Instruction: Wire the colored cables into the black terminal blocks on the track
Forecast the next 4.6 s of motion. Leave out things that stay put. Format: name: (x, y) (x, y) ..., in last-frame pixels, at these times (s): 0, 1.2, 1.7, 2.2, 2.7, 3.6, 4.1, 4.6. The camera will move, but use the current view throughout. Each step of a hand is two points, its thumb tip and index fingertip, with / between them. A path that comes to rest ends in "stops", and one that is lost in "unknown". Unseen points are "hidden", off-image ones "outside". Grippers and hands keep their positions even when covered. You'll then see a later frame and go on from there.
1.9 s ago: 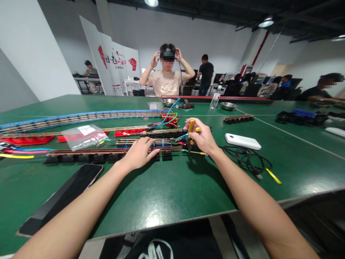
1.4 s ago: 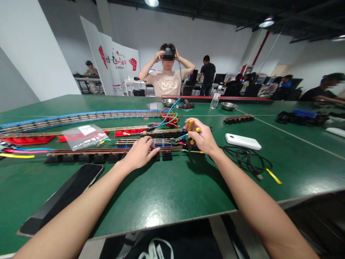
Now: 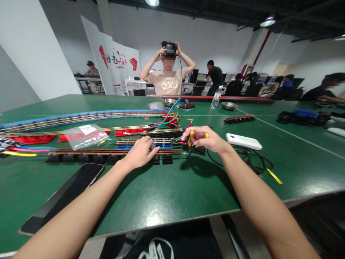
yellow-handled pliers: (192, 140) (195, 137) (195, 138) (194, 138) (199, 135) (184, 123) stops
green wire with yellow ring terminal: (191, 152) (196, 154) stops
right hand: (195, 146)/(184, 139) (193, 126)/(194, 127) (194, 125)/(196, 129) (190, 128)/(197, 138) (197, 125)/(199, 134) (182, 116)/(181, 121) (180, 119)/(180, 124) (182, 119)/(183, 122)

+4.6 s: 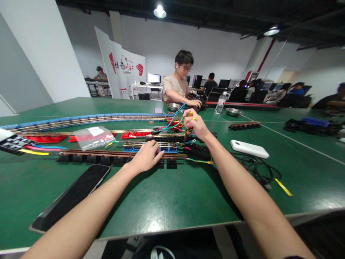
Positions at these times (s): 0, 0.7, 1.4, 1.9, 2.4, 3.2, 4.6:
yellow-handled pliers: (189, 126) (187, 127) (187, 129) (187, 128) (187, 129) (185, 130) (183, 131)
left hand: (164, 152)/(158, 155) (164, 152)/(158, 155) (164, 152)/(158, 155) (164, 152)/(158, 155) (164, 151)/(158, 155) (163, 150)/(159, 152) (162, 151)/(160, 145)
right hand: (187, 124)/(188, 127) (188, 126)/(185, 124) (183, 125)/(184, 124) (177, 120)/(191, 118) (176, 121)/(191, 120) (176, 119)/(188, 120) (187, 129)/(179, 126)

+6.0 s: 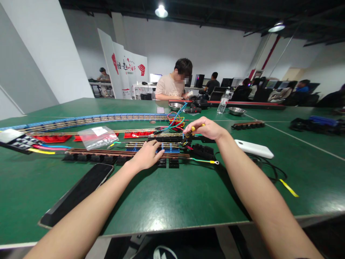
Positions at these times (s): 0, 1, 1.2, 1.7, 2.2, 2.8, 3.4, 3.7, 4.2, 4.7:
yellow-handled pliers: (189, 136) (187, 130) (187, 130) (188, 128) (186, 129) (192, 133) (194, 134) stops
right hand: (194, 134)/(186, 133) (188, 125)/(186, 123) (189, 128)/(183, 123) (191, 124)/(186, 118) (188, 124)/(182, 119) (186, 135)/(191, 126) (188, 127)/(195, 129) (189, 124)/(196, 128) (195, 120)/(199, 129) (191, 121)/(199, 130)

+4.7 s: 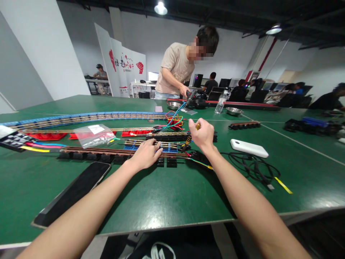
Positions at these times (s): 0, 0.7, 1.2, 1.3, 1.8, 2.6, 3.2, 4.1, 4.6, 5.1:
yellow-handled pliers: (191, 135) (186, 138) (186, 136) (185, 136) (184, 136) (183, 138) (183, 140) (180, 140) (174, 146) (178, 138)
right hand: (189, 120)/(197, 130) (182, 123)/(196, 133) (176, 134)/(186, 125) (178, 133)/(185, 127) (185, 135)/(182, 127) (190, 134)/(176, 132) (193, 139)/(177, 137) (181, 142)/(178, 135) (173, 151)/(166, 140) (175, 140)/(176, 143)

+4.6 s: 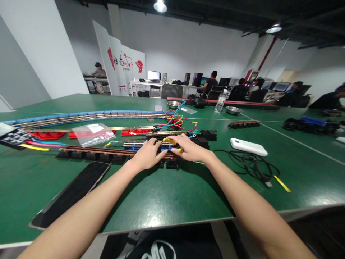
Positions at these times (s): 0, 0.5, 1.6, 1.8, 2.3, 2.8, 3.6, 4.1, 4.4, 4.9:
yellow-handled pliers: (174, 145) (178, 137) (212, 124) (210, 125) (207, 125) (207, 126) (209, 136) (207, 135) (204, 134) (198, 137)
black terminal block: (209, 135) (209, 135) (209, 135) (209, 135) (209, 135) (209, 135) (209, 135) (208, 132) (212, 127) (208, 121)
left hand: (166, 151)/(163, 143) (167, 151)/(163, 145) (166, 150)/(163, 146) (167, 150)/(163, 146) (166, 151)/(162, 146) (153, 139)/(148, 134) stops
right hand: (173, 150)/(166, 139) (175, 139)/(176, 142) (203, 123)/(209, 118) (200, 127)/(205, 119) (199, 131)/(205, 120) (200, 130)/(205, 122) (213, 128)/(208, 129) (209, 129)/(205, 129) (204, 131)/(201, 131) (196, 141)/(193, 141)

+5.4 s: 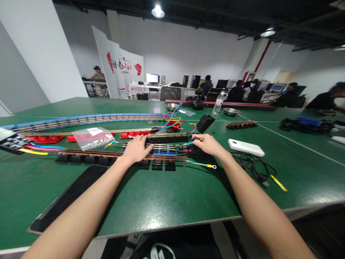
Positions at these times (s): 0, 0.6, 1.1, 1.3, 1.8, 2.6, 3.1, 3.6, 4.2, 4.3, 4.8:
yellow-handled pliers: (197, 138) (203, 135) (203, 133) (203, 133) (204, 133) (207, 130) (201, 132) (199, 137) stops
black terminal block: (205, 123) (206, 134) hidden hidden hidden hidden hidden hidden hidden hidden hidden
left hand: (153, 144)/(147, 136) (154, 145)/(147, 136) (154, 144)/(147, 136) (153, 144)/(147, 136) (154, 144)/(146, 139) (154, 144)/(146, 137) (154, 145)/(146, 137) (146, 139)/(142, 138) (138, 137)/(136, 137) (137, 137)/(135, 135) (132, 137)/(132, 139)
right hand: (194, 142)/(192, 142) (205, 129)/(203, 130) (199, 128)/(198, 131) (203, 129)/(200, 131) (206, 128)/(202, 130) (211, 123)/(207, 126) (203, 127)/(201, 129) (196, 130)/(195, 130) (196, 134)/(193, 132) (196, 135)/(193, 133) (194, 131)/(193, 131)

